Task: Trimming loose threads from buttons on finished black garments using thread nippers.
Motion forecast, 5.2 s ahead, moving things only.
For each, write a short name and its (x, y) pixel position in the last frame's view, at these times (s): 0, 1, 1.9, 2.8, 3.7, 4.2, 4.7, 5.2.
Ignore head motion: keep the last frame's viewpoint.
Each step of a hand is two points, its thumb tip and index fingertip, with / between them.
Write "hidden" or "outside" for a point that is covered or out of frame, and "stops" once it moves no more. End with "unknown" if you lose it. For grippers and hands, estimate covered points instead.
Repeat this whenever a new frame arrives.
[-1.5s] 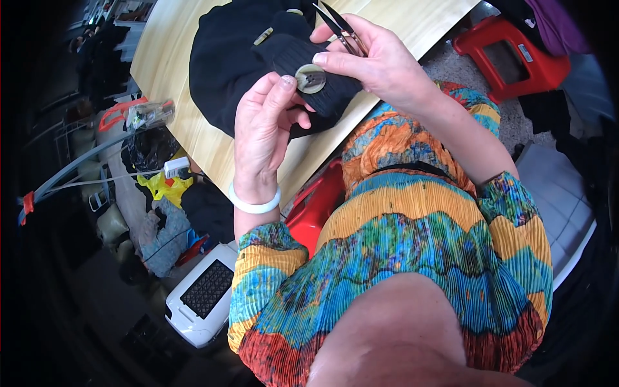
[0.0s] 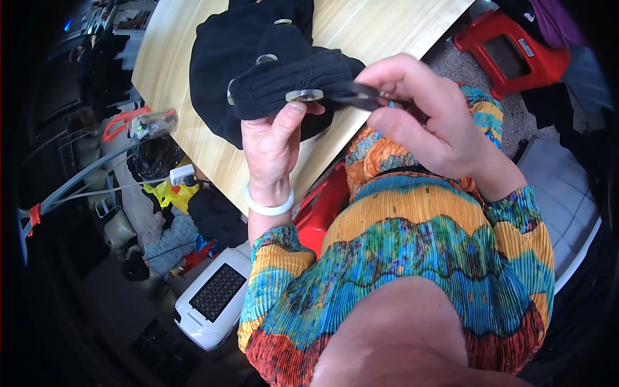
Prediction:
metal thread nippers: (372, 98) (354, 103) (355, 96) (387, 60) (399, 39) (369, 114) (368, 70) (354, 100)
left hand: (296, 105)/(290, 77) (313, 117)/(303, 91) (313, 119)/(320, 98) (292, 83)/(302, 93) (304, 110)/(307, 83) (285, 93)/(294, 69) (294, 101)/(289, 68) (290, 99)/(284, 74)
right hand: (372, 111)/(369, 81) (351, 116)/(351, 104) (352, 113)/(331, 79) (362, 74)/(361, 48) (369, 49)/(371, 27) (374, 105)/(353, 93) (371, 82)/(364, 64) (352, 114)/(350, 103)

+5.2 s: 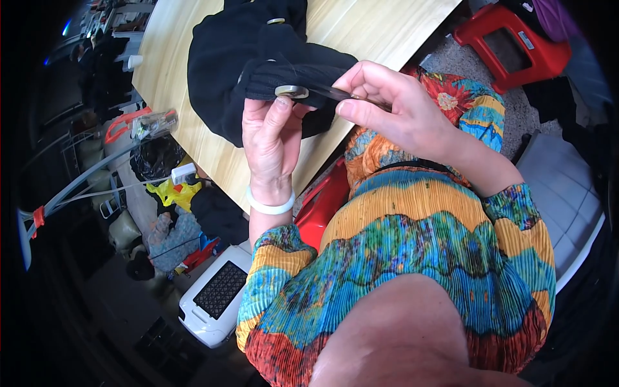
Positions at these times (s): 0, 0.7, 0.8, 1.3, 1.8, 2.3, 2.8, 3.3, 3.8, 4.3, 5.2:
metal thread nippers: (344, 95) (344, 89) (343, 80) (379, 62) (338, 42) (332, 25) outside hidden hidden hidden hidden
black buttoned cardigan: (253, 62) (254, 62) (254, 62) (253, 64) (265, 83) (263, 93) (301, 69) (293, 5) (263, 69) (192, 1) (142, 126)
left hand: (281, 96)/(275, 71) (288, 104)/(279, 77) (286, 102)/(278, 75) (293, 101)/(288, 75) (391, 139)/(391, 116) (217, 82)/(217, 75) (300, 45)/outside (252, 54)/(246, 21) (231, 14)/outside (126, 49)/(126, 54) (49, 216)/(38, 210)
right hand: (343, 109)/(341, 98) (337, 103)/(335, 92) (342, 94)/(337, 83) (362, 84)/(353, 46) (325, 53)/(325, 29) (333, 44)/(320, 32) outside unknown

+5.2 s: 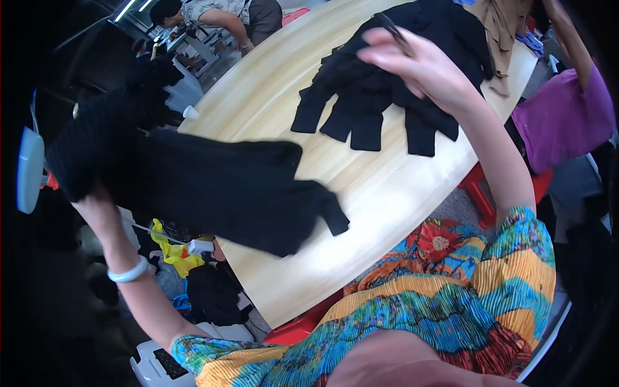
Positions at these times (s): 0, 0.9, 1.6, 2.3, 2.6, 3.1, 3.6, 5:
metal thread nippers: (398, 37) (476, 160) (473, 193) (458, 214) hidden hidden hidden (589, 301)
black buttoned cardigan: (198, 179) (267, 97) (296, 62) (283, 64) stops
black buttoned cardigan: hidden hidden hidden hidden (594, 256) (594, 256) (590, 242) (586, 276)
left hand: (90, 172)/(83, 154) (283, 114)/(261, 109) (315, 62)/(307, 51) (331, 59)/(339, 64) (328, 8)/(335, 14) (548, 60)/(536, 35) (572, 182)/(579, 169) (588, 236)/(589, 237)
right hand: (381, 58)/(374, 47) (468, 161)/(464, 159) (464, 195)/(462, 193) (444, 208)/(444, 206) (465, 249)/(465, 245) (555, 275)/(551, 277) (604, 233)/(606, 234) unknown

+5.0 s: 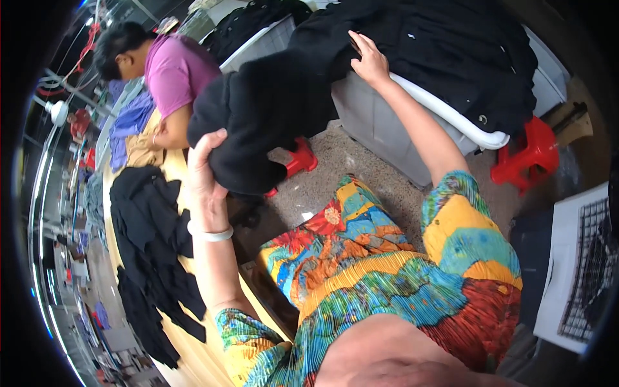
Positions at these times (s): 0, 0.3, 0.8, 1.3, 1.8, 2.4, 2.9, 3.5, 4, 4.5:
metal thread nippers: (356, 46) (325, 82) (219, 247) (170, 382) (161, 357) (165, 334) (179, 310) (205, 315) (207, 320) (211, 322)
black buttoned cardigan: (266, 106) (192, 176) (177, 364) (238, 376) (238, 365) (215, 363) (232, 348) stops
left hand: (217, 131)/(226, 122) (146, 213)/(153, 201) unknown
right hand: (355, 57)/(351, 32) (317, 49)/(308, 43) (87, 132)/(87, 149) outside/(182, 378) (179, 367)/(184, 360) (138, 345)/(143, 344) (180, 324)/(181, 324) (217, 328)/(209, 329) (220, 334)/(208, 335) (222, 330)/(205, 333)

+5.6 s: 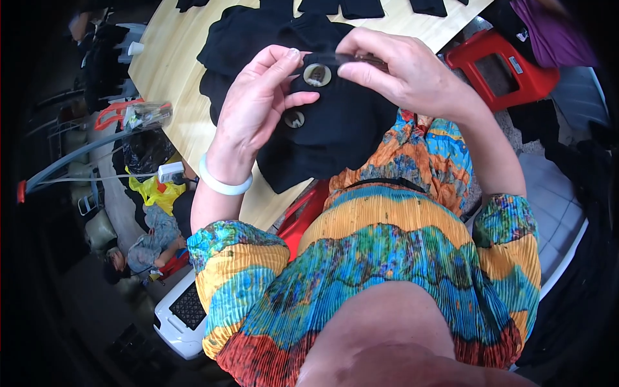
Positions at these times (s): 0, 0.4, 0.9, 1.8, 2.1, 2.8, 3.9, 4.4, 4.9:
metal thread nippers: (353, 59) (359, 71) (350, 80) (360, 47) (351, 57) (373, 46) (380, 46) (386, 26) (387, 21)
left hand: (293, 52)/(301, 57) (316, 66)/(322, 74) (315, 61)/(322, 69) (312, 78)/(312, 59) (308, 70)/(314, 57) (301, 60)/(305, 62) (301, 39)/(309, 42) (305, 95)/(301, 73) (280, 97)/(283, 56)
right hand: (348, 66)/(356, 52) (355, 85)/(359, 62) (346, 93)/(361, 78) (349, 76)/(331, 38) (352, 75)/(333, 41) (356, 58)/(359, 41) (347, 65)/(356, 33) (347, 16)/(353, 11) (355, 22)/outside

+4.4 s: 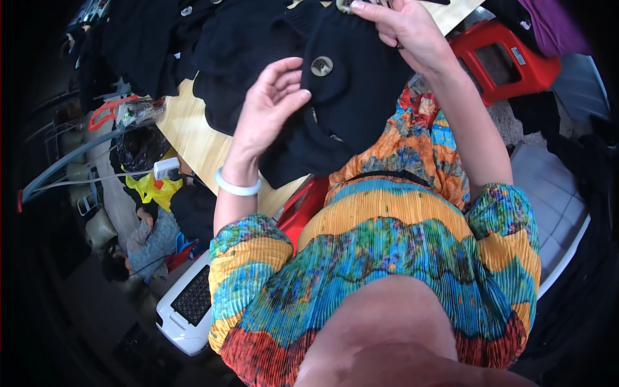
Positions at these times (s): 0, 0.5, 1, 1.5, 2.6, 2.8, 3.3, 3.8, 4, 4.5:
metal thread nippers: (389, 12) (389, 6) (331, 55) (331, 49) (343, 42) (355, 32) stops
black buttoned cardigan: (314, 92) (315, 90) (309, 97) (308, 103) (273, 83) (281, 79) (304, 88) (306, 88) (307, 90) (312, 91)
left hand: (303, 85)/(298, 62) (275, 88)/(278, 44) (286, 75)/(288, 56) (281, 77)/(282, 58) (299, 85)/(296, 80) (302, 75)/(302, 71) (305, 77)/(303, 67) (305, 71)/(301, 69) (297, 72)/(294, 76) (315, 75)/(311, 77)
right hand: (346, 1)/outside (355, 7)/outside (318, 71)/(315, 39) (321, 67)/(299, 31) (327, 69)/(323, 51) (334, 56)/(329, 39) (340, 44)/(324, 35) stops

